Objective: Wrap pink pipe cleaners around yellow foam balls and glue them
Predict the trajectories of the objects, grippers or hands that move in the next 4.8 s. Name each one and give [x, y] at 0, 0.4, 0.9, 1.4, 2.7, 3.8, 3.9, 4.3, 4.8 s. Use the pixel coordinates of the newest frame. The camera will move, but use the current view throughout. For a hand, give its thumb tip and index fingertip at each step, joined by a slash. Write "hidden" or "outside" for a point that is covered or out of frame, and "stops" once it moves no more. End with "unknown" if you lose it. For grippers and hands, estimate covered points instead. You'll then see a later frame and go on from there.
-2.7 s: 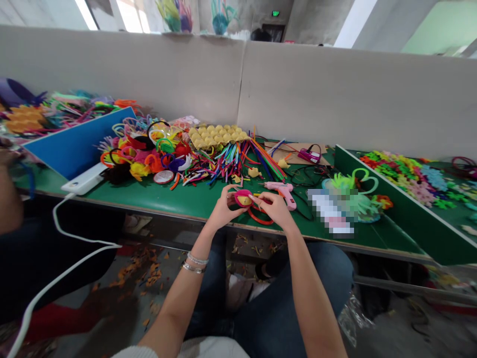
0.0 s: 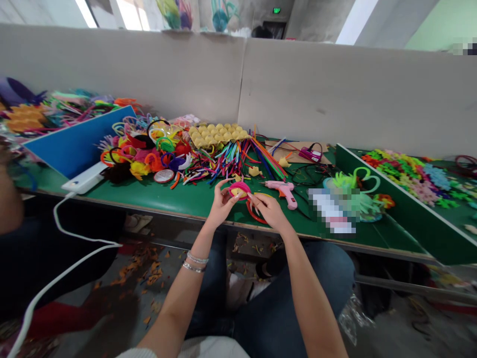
yellow foam ball wrapped in pink pipe cleaner: [239, 191] [239, 191] [239, 191] [238, 190] [240, 192] [242, 193] [243, 194] [244, 197] [244, 200]
left hand: [240, 195]/[230, 181] [241, 196]/[230, 182] [239, 195]/[230, 181] [238, 194]/[228, 180] [240, 198]/[231, 184] [242, 199]/[232, 182] [243, 200]/[234, 182] [246, 207]/[240, 184] [249, 210]/[244, 188]

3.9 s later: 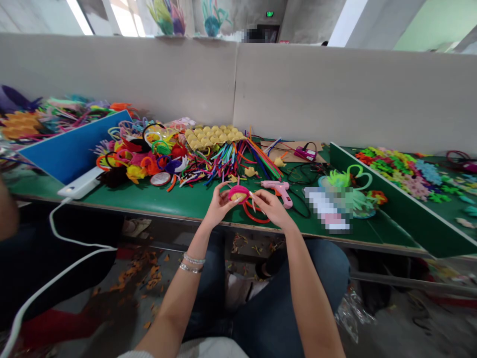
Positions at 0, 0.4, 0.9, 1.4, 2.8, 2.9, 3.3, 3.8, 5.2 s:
left hand: [238, 200]/[230, 183] [241, 207]/[235, 184] [244, 210]/[240, 188] [245, 210]/[239, 189] [245, 210]/[238, 190] [245, 210]/[238, 190] [245, 210]/[238, 191] [244, 207]/[234, 187] [235, 196]/[230, 185]

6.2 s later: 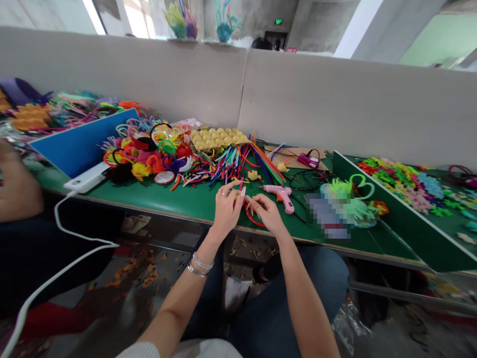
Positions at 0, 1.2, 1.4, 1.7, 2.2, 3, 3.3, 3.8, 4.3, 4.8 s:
yellow foam ball wrapped in pink pipe cleaner: [240, 199] [239, 200] [238, 202] [238, 200] [237, 199] [228, 197] [229, 197] [229, 198] [230, 202] [233, 205]
scissors with red and yellow handles: [254, 211] [254, 211] [254, 211] [254, 211] [256, 208] [270, 208] [274, 210] [261, 208] [254, 207] [252, 208]
left hand: [241, 195]/[243, 197] [233, 192]/[235, 201] [236, 194]/[237, 201] [235, 196]/[235, 197] [244, 204]/[232, 187] [239, 201]/[225, 188] [239, 202]/[228, 192] [240, 205]/[230, 194] [240, 208]/[231, 197] [243, 211]/[233, 200]
right hand: [250, 200]/[252, 207] [242, 201]/[244, 209] [243, 201]/[245, 208] [256, 202]/[259, 206] [257, 220]/[262, 207] [268, 216]/[275, 216] [262, 211]/[264, 209] [251, 214]/[266, 201] [249, 214]/[258, 202] [248, 213]/[257, 202]

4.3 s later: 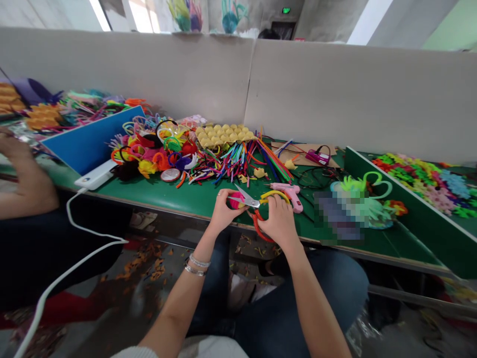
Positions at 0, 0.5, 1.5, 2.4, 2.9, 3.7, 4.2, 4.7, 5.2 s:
yellow foam ball wrapped in pink pipe cleaner: [236, 200] [239, 203] [238, 197] [238, 196] [243, 198] stops
scissors with red and yellow handles: [262, 207] [260, 207] [258, 201] [268, 206] [276, 210] stops
right hand: [255, 213]/[265, 200] [255, 212]/[264, 201] [256, 201]/[263, 198] unknown

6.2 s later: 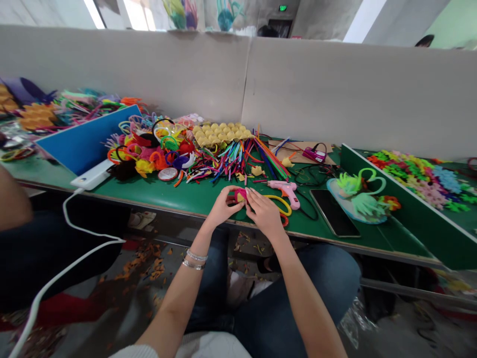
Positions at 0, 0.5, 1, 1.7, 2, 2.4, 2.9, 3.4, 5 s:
right hand: [249, 204]/[243, 192] [249, 204]/[244, 192] [248, 202]/[246, 185] [246, 203]/[243, 186] [247, 202]/[243, 187] [244, 200]/[241, 186] [245, 198]/[241, 184] [246, 201]/[245, 183] [260, 202]/[261, 190]

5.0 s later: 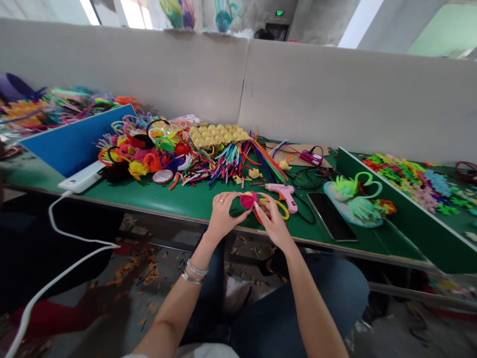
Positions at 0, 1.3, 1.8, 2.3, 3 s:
yellow foam ball wrapped in pink pipe cleaner: [248, 201] [221, 184] [229, 195] [229, 192] [233, 195]
left hand: [247, 209]/[242, 195] [209, 187]/[226, 194] [229, 198]/[223, 191] [226, 190]/[223, 185] [240, 201]/[241, 188]

